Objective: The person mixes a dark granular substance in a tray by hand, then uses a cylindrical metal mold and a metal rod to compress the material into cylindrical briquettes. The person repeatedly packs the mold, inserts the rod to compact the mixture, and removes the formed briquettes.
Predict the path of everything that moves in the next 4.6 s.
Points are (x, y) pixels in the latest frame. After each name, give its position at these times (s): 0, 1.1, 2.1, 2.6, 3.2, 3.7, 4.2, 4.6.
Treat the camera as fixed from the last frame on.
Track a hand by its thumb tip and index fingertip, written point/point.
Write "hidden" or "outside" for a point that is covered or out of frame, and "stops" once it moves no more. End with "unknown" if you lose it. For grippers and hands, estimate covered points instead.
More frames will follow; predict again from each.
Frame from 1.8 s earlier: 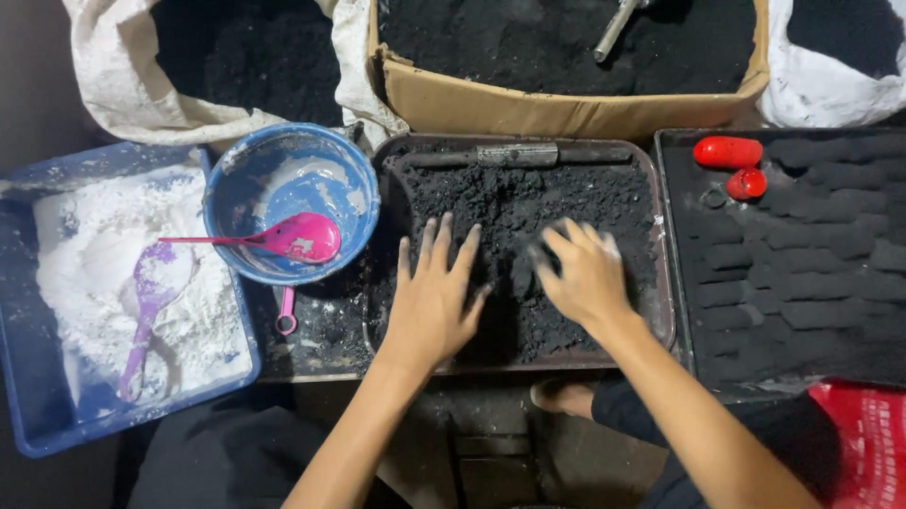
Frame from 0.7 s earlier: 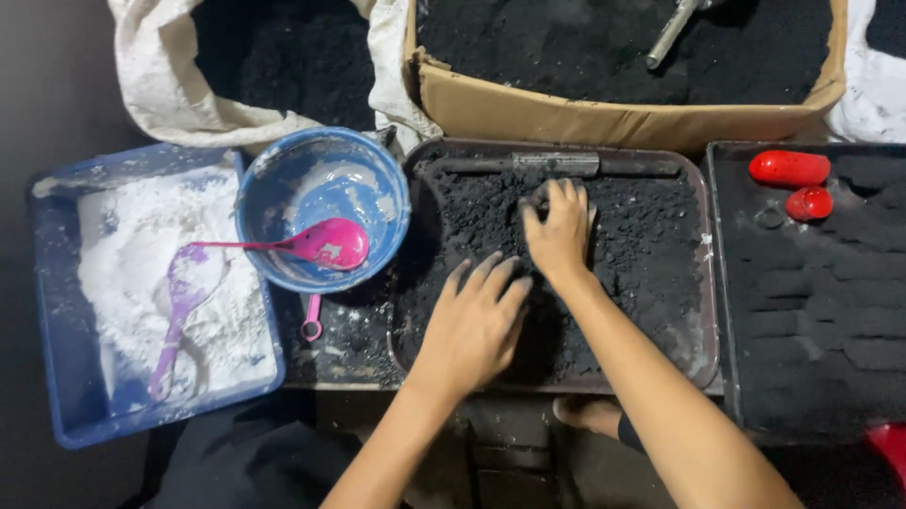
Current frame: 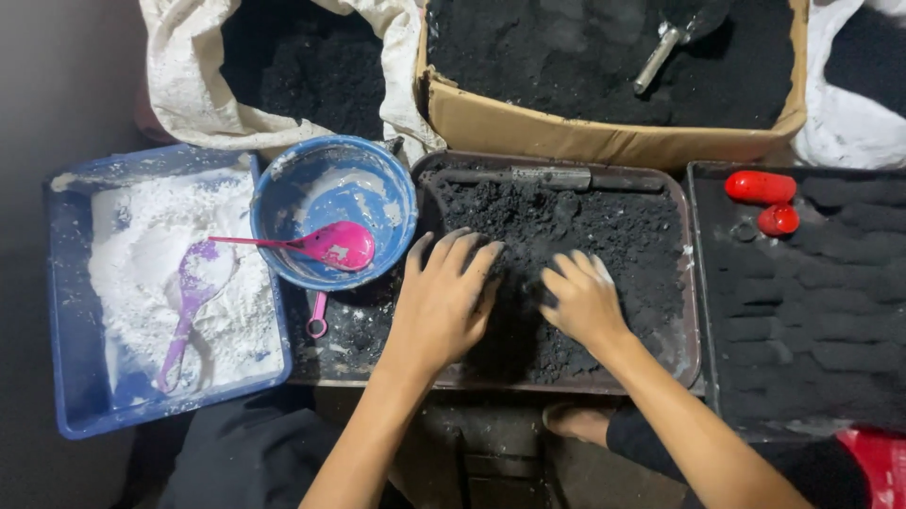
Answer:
dark granular mixture: (549, 271) (553, 273) (542, 273) (524, 272) stops
left hand: (490, 290)/(498, 249) (509, 315)/(530, 258) (512, 309)/(529, 269) (512, 315)/(530, 273) (502, 340)/(526, 304) (502, 344)/(533, 308) (503, 329)/(523, 302) (495, 329)/(509, 304)
right hand: (543, 307)/(547, 278) (564, 286)/(577, 289) (620, 234)/(643, 211) (545, 257)/(560, 252) (531, 296)/(555, 299) (541, 242)/(557, 257) (617, 232)/(634, 216) (545, 240)/(564, 232)

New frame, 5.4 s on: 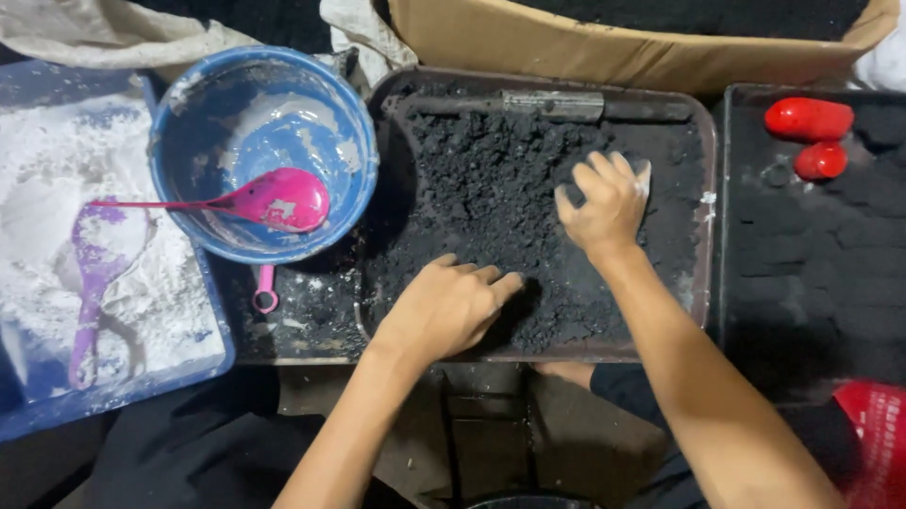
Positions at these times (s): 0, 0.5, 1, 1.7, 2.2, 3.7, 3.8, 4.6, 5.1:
dark granular mixture: (510, 219) (525, 228) (536, 236) (547, 220) (520, 227) (539, 231) stops
left hand: (492, 311)/(509, 282) (512, 306)/(530, 276) (517, 287)/(476, 222) (559, 234)/(527, 182) (494, 308)/(478, 257) (495, 283)/(485, 242) (495, 284)/(486, 244) stops
right hand: (562, 190)/(573, 182) (606, 236)/(632, 175) (590, 247)/(642, 200) (520, 268)/(541, 197) (504, 268)/(523, 207) (617, 254)/(634, 207) (627, 263)/(645, 225) (605, 248)/(612, 230) (590, 250)/(581, 242)

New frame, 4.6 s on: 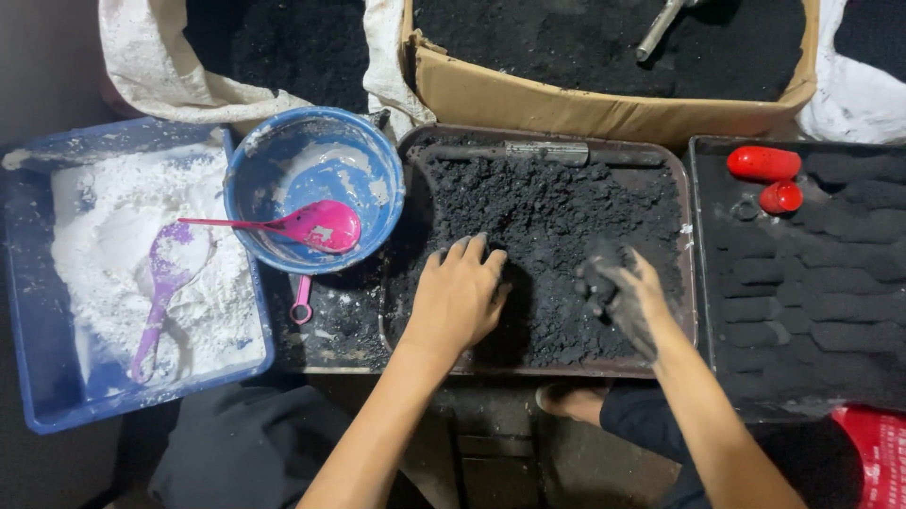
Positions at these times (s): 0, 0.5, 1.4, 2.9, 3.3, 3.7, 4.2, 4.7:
dark granular mixture: (538, 252) (538, 253) (533, 253) (531, 248) (537, 239) (514, 250) (552, 243) (545, 249)
right hand: (597, 265)/(603, 251) (585, 272)/(578, 265) (571, 277)/(574, 248) (559, 257)/(565, 249) (558, 256)/(565, 247) (544, 266)/(549, 258) (564, 263)/(570, 251) (532, 292)/(543, 231)

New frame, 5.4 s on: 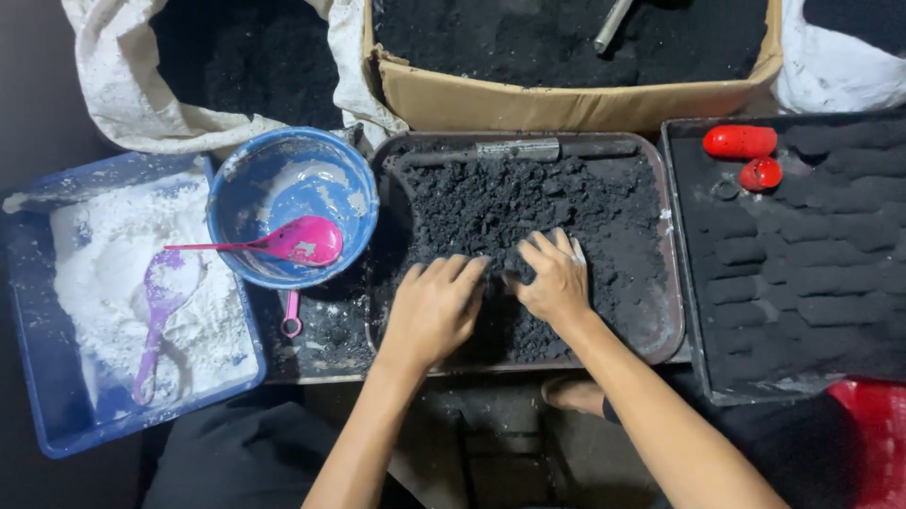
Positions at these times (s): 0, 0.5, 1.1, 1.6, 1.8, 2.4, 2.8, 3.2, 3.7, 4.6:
left hand: (477, 293)/(485, 267) (490, 282)/(492, 257) (521, 341)/(539, 274) (489, 348)/(501, 248) (519, 355)/(512, 250) (484, 306)/(495, 243) (482, 288)/(482, 244) (478, 280)/(478, 237) (462, 296)/(466, 249) (487, 348)/(476, 256)
right hand: (505, 276)/(520, 249) (519, 262)/(531, 253) (534, 238)/(545, 215) (610, 364)/(601, 276) (554, 351)/(559, 284) (536, 303)/(521, 241) (520, 261)/(520, 224) (509, 238)/(509, 220) (592, 258)/(587, 239) (588, 334)/(598, 270)

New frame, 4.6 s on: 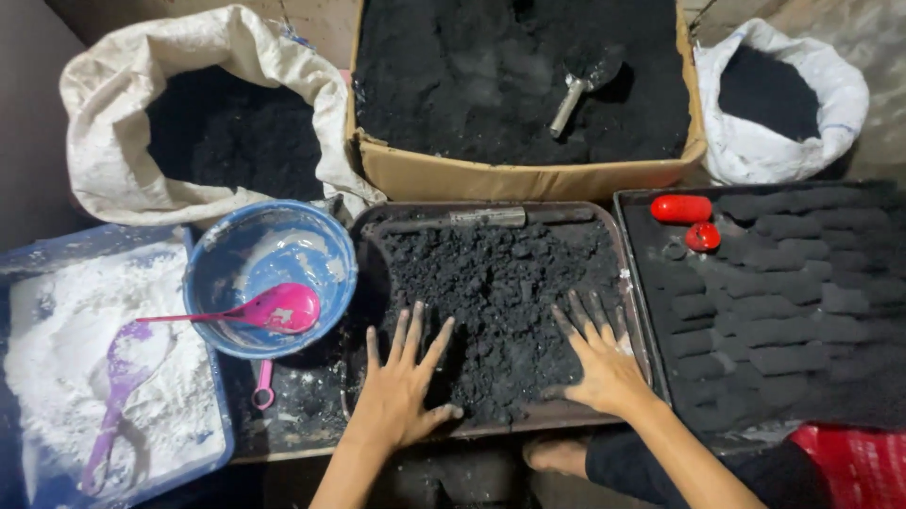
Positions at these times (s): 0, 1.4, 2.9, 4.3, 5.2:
left hand: (463, 413)/(450, 321) (418, 371)/(450, 309) (459, 305)/(455, 311) (484, 323)/(484, 309) (475, 331)/(476, 312)
right hand: (561, 393)/(567, 329) (466, 321)/(470, 286) (519, 338)/(531, 303) (545, 300)/(555, 295) (529, 305)/(532, 287)

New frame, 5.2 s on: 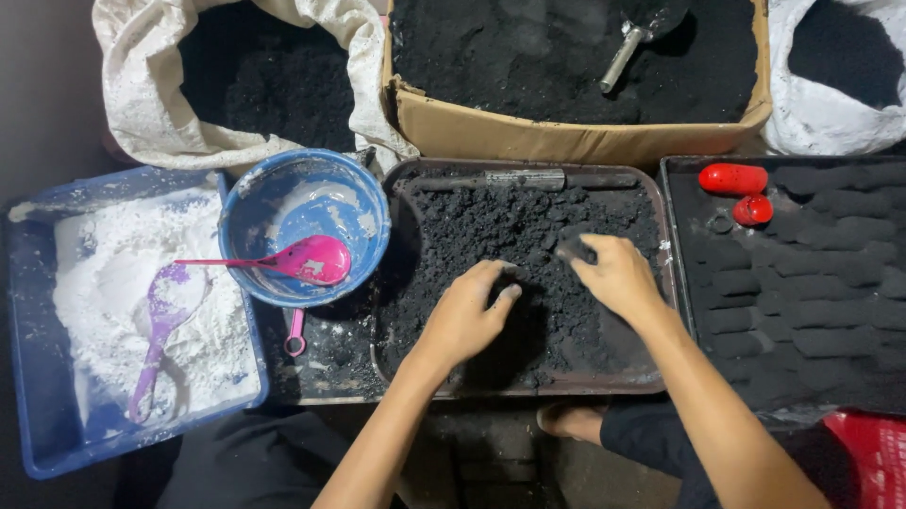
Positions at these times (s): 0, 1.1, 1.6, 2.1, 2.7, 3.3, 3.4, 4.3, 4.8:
left hand: (514, 289)/(514, 271) (471, 316)/(479, 283) (462, 329)/(475, 300) (468, 321)/(490, 289) (470, 324)/(489, 290) (451, 309)/(459, 282) (447, 311)/(457, 282) (476, 315)/(448, 256) (497, 274)/(467, 248)
right hand: (566, 269)/(569, 251) (544, 265)/(551, 240) (548, 273)/(551, 261) (580, 233)/(589, 218) (554, 260)/(553, 258) (491, 294)/(490, 259) (505, 300)/(511, 277) (555, 259)/(572, 222) (501, 291)/(523, 252)

